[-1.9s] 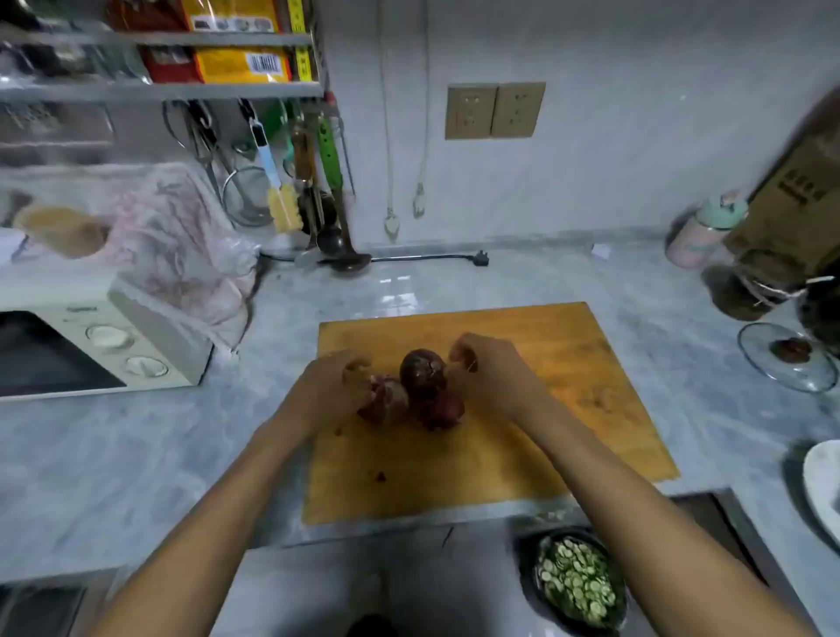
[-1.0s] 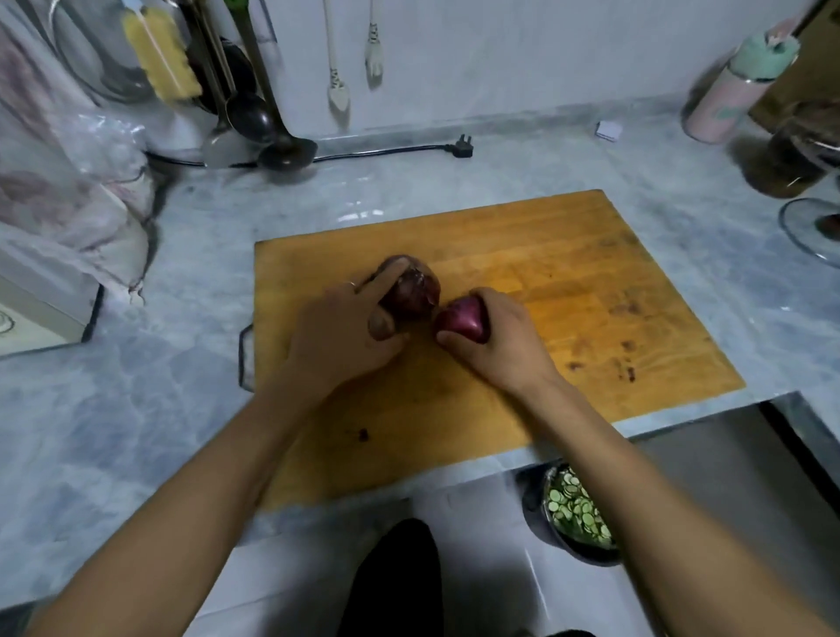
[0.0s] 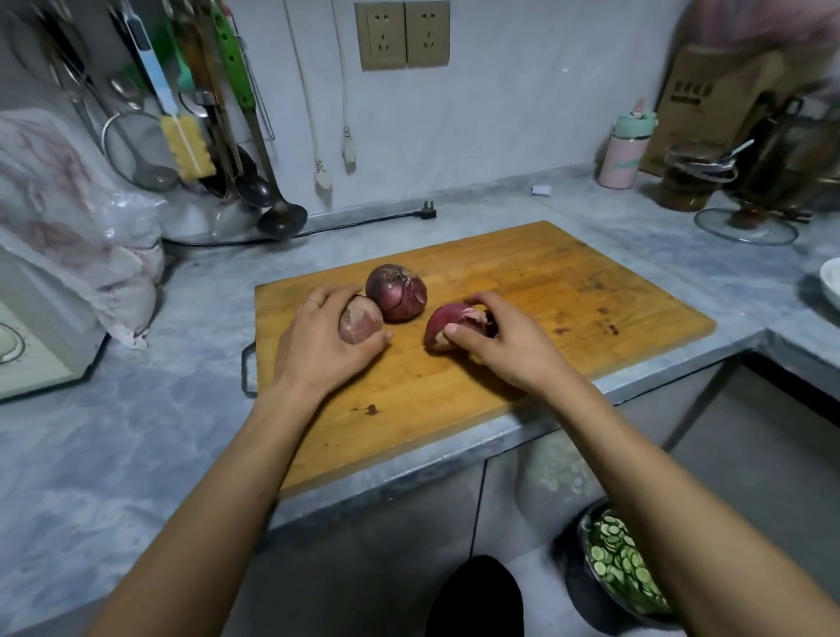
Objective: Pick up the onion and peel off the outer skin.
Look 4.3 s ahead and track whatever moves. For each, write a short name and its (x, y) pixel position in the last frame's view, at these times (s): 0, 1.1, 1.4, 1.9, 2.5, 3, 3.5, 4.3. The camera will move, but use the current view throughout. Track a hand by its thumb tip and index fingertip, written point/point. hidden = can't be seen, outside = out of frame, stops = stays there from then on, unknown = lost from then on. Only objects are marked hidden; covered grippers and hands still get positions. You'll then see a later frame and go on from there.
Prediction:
small red onion: (457, 326) (645, 518) (701, 607) (684, 571) (687, 539) (687, 533) (692, 541) (712, 530)
left hand: (391, 333)/(359, 287) (643, 558)/(648, 487) outside/(716, 587) (701, 591)/(700, 556) (698, 531)/(704, 524) (692, 520)/(706, 511) (690, 519)/(705, 525) (667, 502)/(676, 500)
right hand: (445, 327)/(461, 302) (697, 510)/(693, 505) (740, 597)/(741, 599) (715, 570)/(713, 567) (715, 538)/(709, 540) (709, 523)/(708, 520) (713, 529)/(705, 525) (742, 536)/(740, 534)

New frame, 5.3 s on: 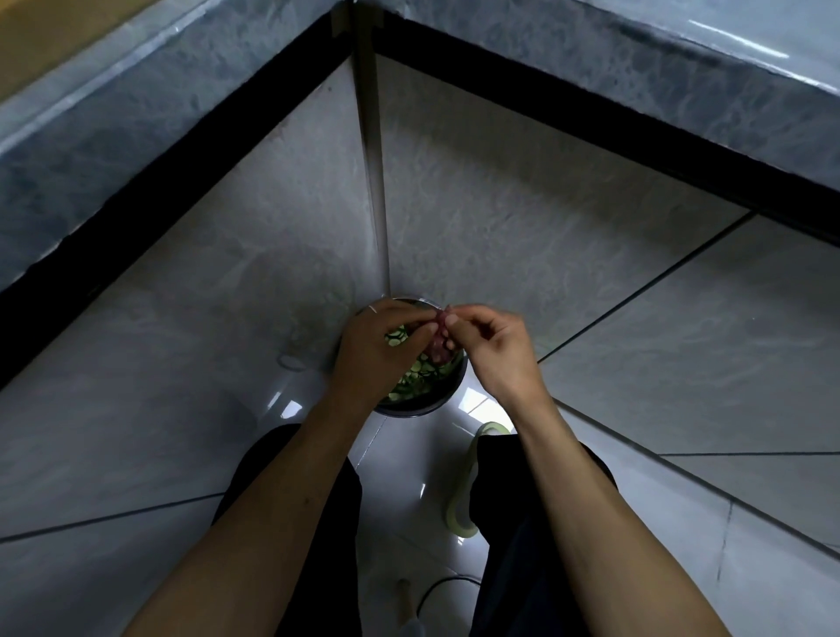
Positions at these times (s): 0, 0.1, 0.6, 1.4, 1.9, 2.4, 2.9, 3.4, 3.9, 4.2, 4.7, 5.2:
small red onion: (441, 340) (439, 345) (435, 351) (428, 319) (444, 326) (409, 317) (414, 328) (416, 325) (422, 321) (415, 324) (427, 323) (438, 330)
left hand: (427, 324)/(432, 309) (425, 324)/(432, 310) (416, 322)/(423, 328) (392, 308)/(397, 305) (417, 314)/(424, 311) (442, 333)/(419, 293) (432, 357)/(416, 300) (426, 343)/(416, 300) (415, 332)/(414, 299) (424, 337)/(415, 299) (411, 329)/(415, 304) (435, 327)/(435, 321)
right hand: (451, 321)/(440, 319) (444, 323)/(435, 321) (444, 324)/(433, 326) (457, 311)/(449, 317) (477, 297)/(458, 314) (439, 313)/(439, 314) (448, 324)/(442, 320) (450, 323)/(447, 327) (450, 313)/(450, 321) (446, 320)/(444, 320) (454, 322)/(452, 326) (472, 331)/(466, 333)

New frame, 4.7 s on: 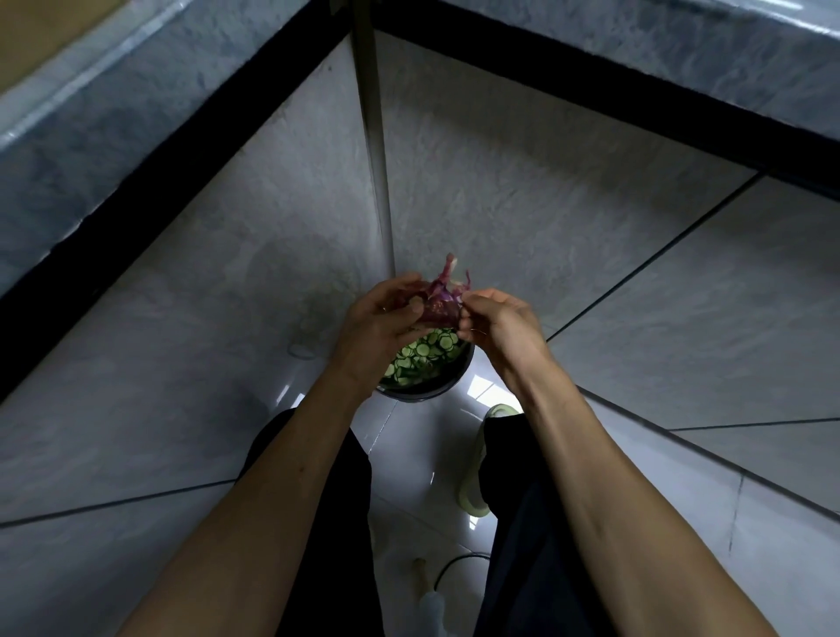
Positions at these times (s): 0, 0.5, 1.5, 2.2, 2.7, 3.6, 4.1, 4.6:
small red onion: (434, 303) (446, 309) (391, 310) (385, 324) (410, 338) (410, 288) stops
left hand: (419, 310)/(422, 285) (443, 307)/(443, 301) (395, 325)/(390, 295) (379, 334)/(381, 312) (398, 330)/(393, 319) (398, 279)/(410, 275) (410, 280)/(410, 274) (414, 289)/(388, 272)
right hand: (461, 301)/(460, 305) (480, 309)/(474, 310) (444, 306)/(442, 310) (455, 316)/(440, 318) (429, 325)/(426, 321) (436, 274)/(438, 283) (446, 277)/(442, 284) (432, 279)/(433, 279)

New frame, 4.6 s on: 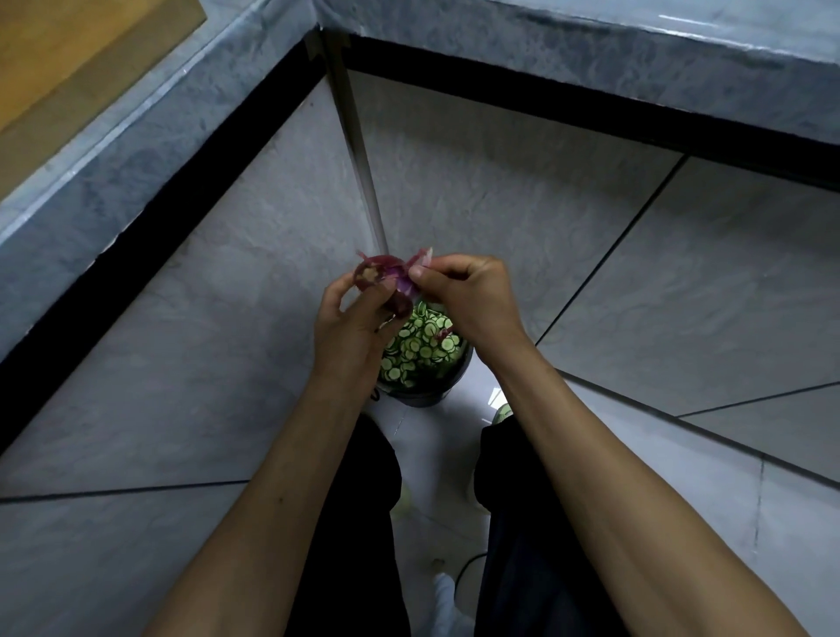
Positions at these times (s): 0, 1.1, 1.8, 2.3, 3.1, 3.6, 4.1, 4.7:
small red onion: (388, 284) (369, 305) (385, 300) (386, 296) (370, 305) (377, 310) (381, 310) (369, 324)
left hand: (397, 285)/(376, 274) (363, 303)/(367, 298) (377, 296)/(385, 290) (380, 293)/(391, 284) (355, 306)/(371, 298) (394, 304)/(382, 298) (392, 304)/(399, 303) (376, 312)/(378, 315)
right hand: (411, 274)/(409, 273) (435, 297)/(433, 298) (413, 286)/(407, 292) (413, 283)/(409, 291) (392, 286)/(393, 304) (412, 292)/(405, 299) (412, 306)/(399, 306) (443, 312)/(432, 315)

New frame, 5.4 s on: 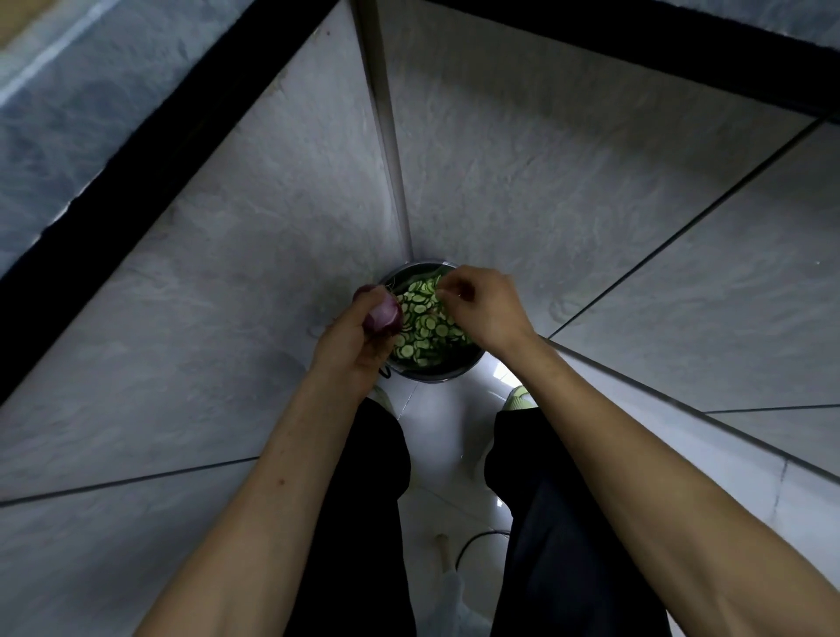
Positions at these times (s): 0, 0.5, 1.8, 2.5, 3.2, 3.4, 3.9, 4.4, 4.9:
small red onion: (379, 311) (411, 284) (409, 270) (402, 266) (395, 276) (389, 274) (400, 267) (409, 279) (401, 271)
left hand: (388, 292)/(387, 299) (408, 262)/(420, 277) (402, 273)/(413, 271) (397, 245)/(413, 250) (398, 261)/(402, 261) (386, 255)/(395, 259) (397, 251)/(407, 253) (412, 264)/(413, 259) (392, 249)/(411, 256)
right hand: (441, 293)/(439, 291) (421, 299)/(428, 266) (407, 302)/(419, 248) (433, 240)/(422, 237) (426, 246)/(418, 246) (423, 244)/(418, 251) (428, 255)/(424, 253) (449, 273)/(456, 300) (427, 260)/(425, 261)

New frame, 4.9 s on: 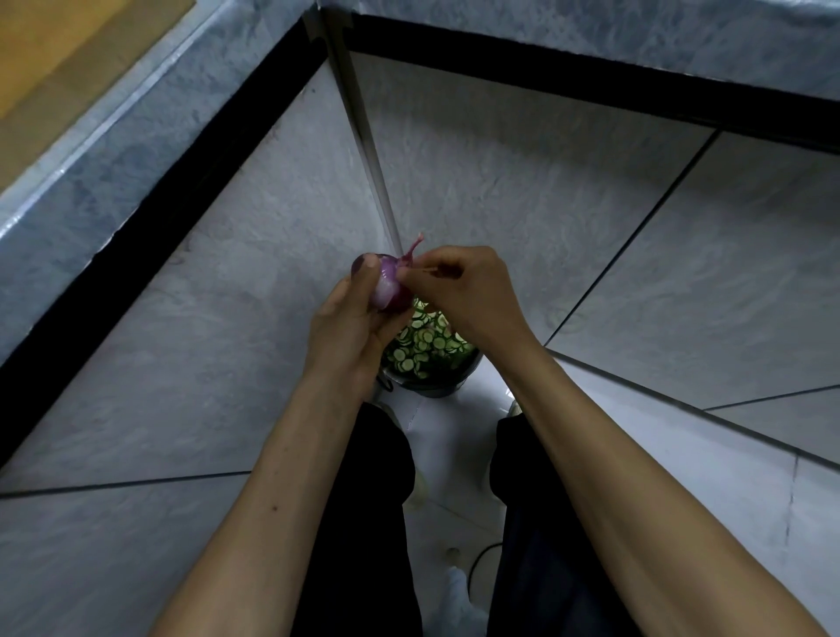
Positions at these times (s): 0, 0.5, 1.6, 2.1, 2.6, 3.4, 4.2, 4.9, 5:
small red onion: (385, 281) (385, 275) (390, 288) (393, 292) (393, 296) (396, 302) (375, 315) (359, 314) (357, 313)
left hand: (375, 263)/(393, 268) (383, 257)/(393, 260) (373, 265)/(396, 269) (377, 278)/(400, 277) (378, 279)/(399, 280) (389, 281)/(407, 281) (371, 296)/(379, 296) (352, 294)/(357, 298) (351, 293)/(356, 297)
right hand: (405, 270)/(404, 271) (427, 270)/(419, 280) (412, 277)/(410, 264) (422, 272)/(412, 279) (417, 277)/(416, 274) (424, 282)/(419, 287) (436, 292)/(431, 296) (434, 277)/(443, 300) (432, 276)/(439, 291)

